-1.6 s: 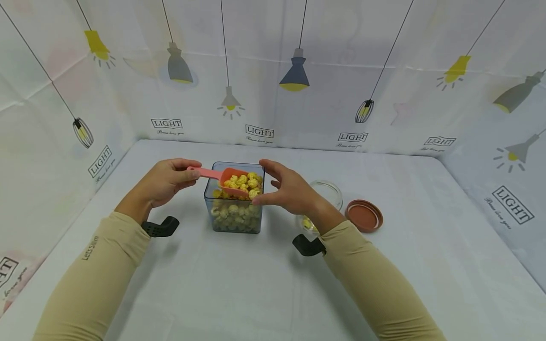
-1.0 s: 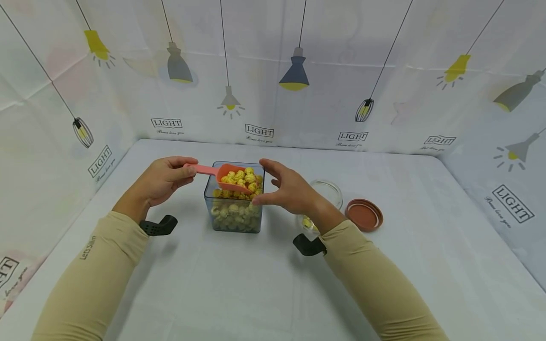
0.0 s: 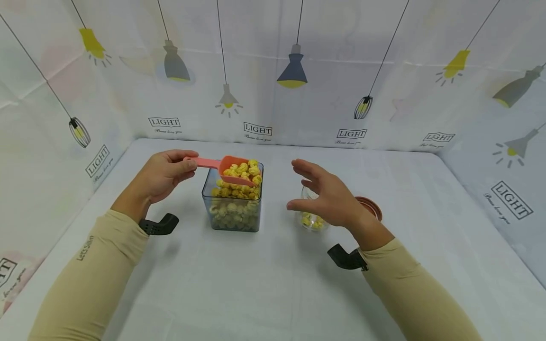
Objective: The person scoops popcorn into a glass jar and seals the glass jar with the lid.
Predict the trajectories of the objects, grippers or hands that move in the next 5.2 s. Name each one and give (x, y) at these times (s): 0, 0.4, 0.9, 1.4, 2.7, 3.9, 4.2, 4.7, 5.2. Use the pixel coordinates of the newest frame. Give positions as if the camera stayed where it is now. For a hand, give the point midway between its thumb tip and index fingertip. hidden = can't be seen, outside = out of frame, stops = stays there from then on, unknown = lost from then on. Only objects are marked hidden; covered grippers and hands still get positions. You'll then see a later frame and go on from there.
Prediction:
pink plastic scoop: (224, 167) (230, 161) (244, 157) (264, 158) (291, 171) (299, 170) (300, 170) (303, 170) (310, 174)
left hand: (207, 159) (211, 154) (224, 150) (243, 150) (272, 159) (288, 153) (291, 152) (296, 152) (302, 155)
right hand: (296, 183) (325, 183) (341, 189) (336, 190) unknown

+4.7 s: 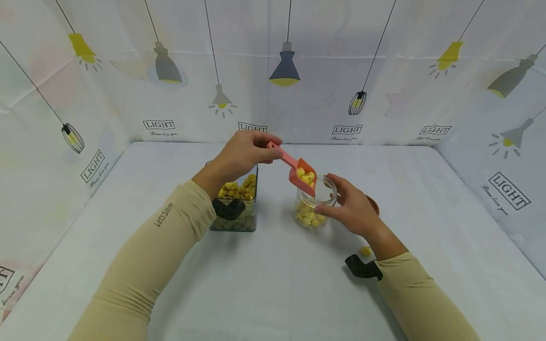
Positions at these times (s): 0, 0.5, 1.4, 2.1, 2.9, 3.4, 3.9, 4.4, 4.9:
pink plastic scoop: (297, 169) (303, 172) (300, 174) (286, 167) (248, 162) (217, 162) (206, 164) (201, 163) (205, 161)
left hand: (289, 150) (295, 153) (284, 158) (267, 152) (224, 150) (194, 150) (185, 148) (186, 144) (198, 141)
right hand: (326, 190) (325, 190) (326, 190) (328, 187) (314, 178) (276, 180) (257, 178) unknown

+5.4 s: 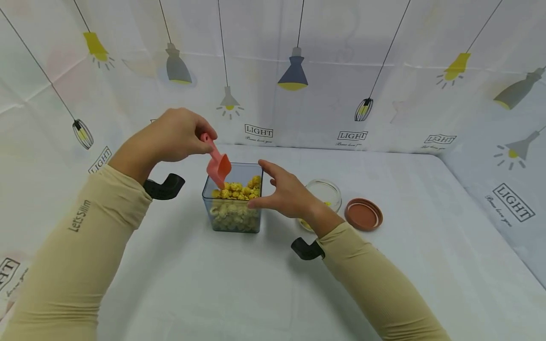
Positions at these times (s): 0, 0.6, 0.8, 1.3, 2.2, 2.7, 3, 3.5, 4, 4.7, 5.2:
pink plastic scoop: (218, 164) (221, 168) (222, 172) (222, 173) (226, 178) (227, 180) (227, 179) (232, 180) (233, 180) stops
left hand: (222, 145) (229, 149) (225, 153) (223, 153) (221, 160) (221, 164) (221, 164) (226, 165) (227, 164) (226, 163) (220, 162)

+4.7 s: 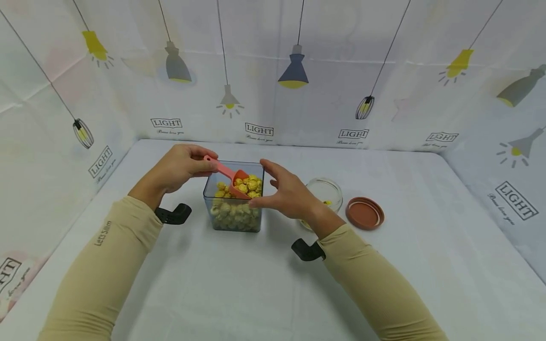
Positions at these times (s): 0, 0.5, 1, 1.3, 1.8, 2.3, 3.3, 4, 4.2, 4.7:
pink plastic scoop: (235, 177) (231, 175) (227, 173) (232, 175) (230, 174) (228, 173) (226, 170) (228, 168) (228, 168) (223, 169)
left hand: (226, 162) (220, 161) (215, 160) (220, 161) (216, 161) (214, 161) (213, 160) (212, 158) (212, 158) (207, 160)

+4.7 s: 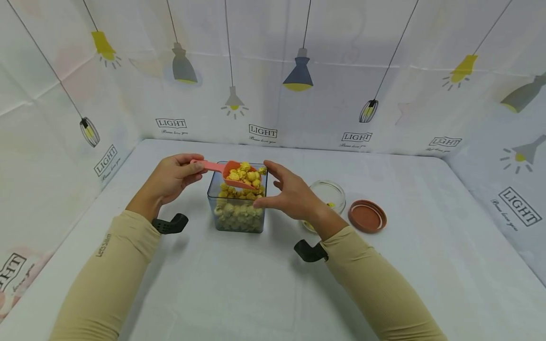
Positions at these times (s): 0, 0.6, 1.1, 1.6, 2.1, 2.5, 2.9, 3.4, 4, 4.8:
pink plastic scoop: (227, 170) (223, 168) (230, 163) (246, 158) (266, 160) (281, 163) (293, 166) (298, 170) (303, 172) (293, 170)
left hand: (211, 161) (208, 158) (213, 153) (228, 149) (247, 150) (262, 151) (275, 153) (285, 154) (288, 154) (275, 153)
right hand: (265, 180) (266, 180) (279, 178) (319, 180) (340, 191) (337, 196) (337, 196) unknown

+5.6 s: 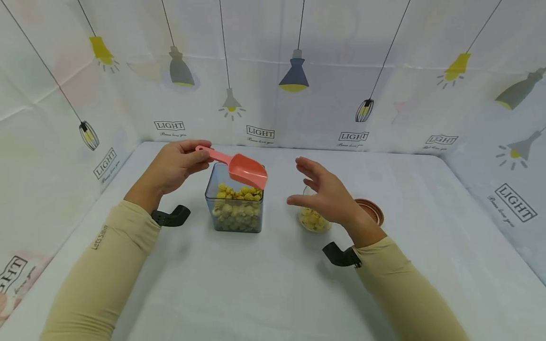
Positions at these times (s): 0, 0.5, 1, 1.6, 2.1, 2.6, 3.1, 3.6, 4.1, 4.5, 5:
pink plastic scoop: (239, 166) (219, 169) (222, 176) (222, 172) (228, 179) (231, 185) (232, 186) (234, 188) (235, 187) (233, 181) (230, 179)
left hand: (219, 149) (203, 150) (212, 151) (216, 145) (231, 154) (229, 167) (227, 168) (226, 171) (227, 170) (223, 164) (216, 164)
right hand: (298, 179) (269, 180) (260, 178) stops

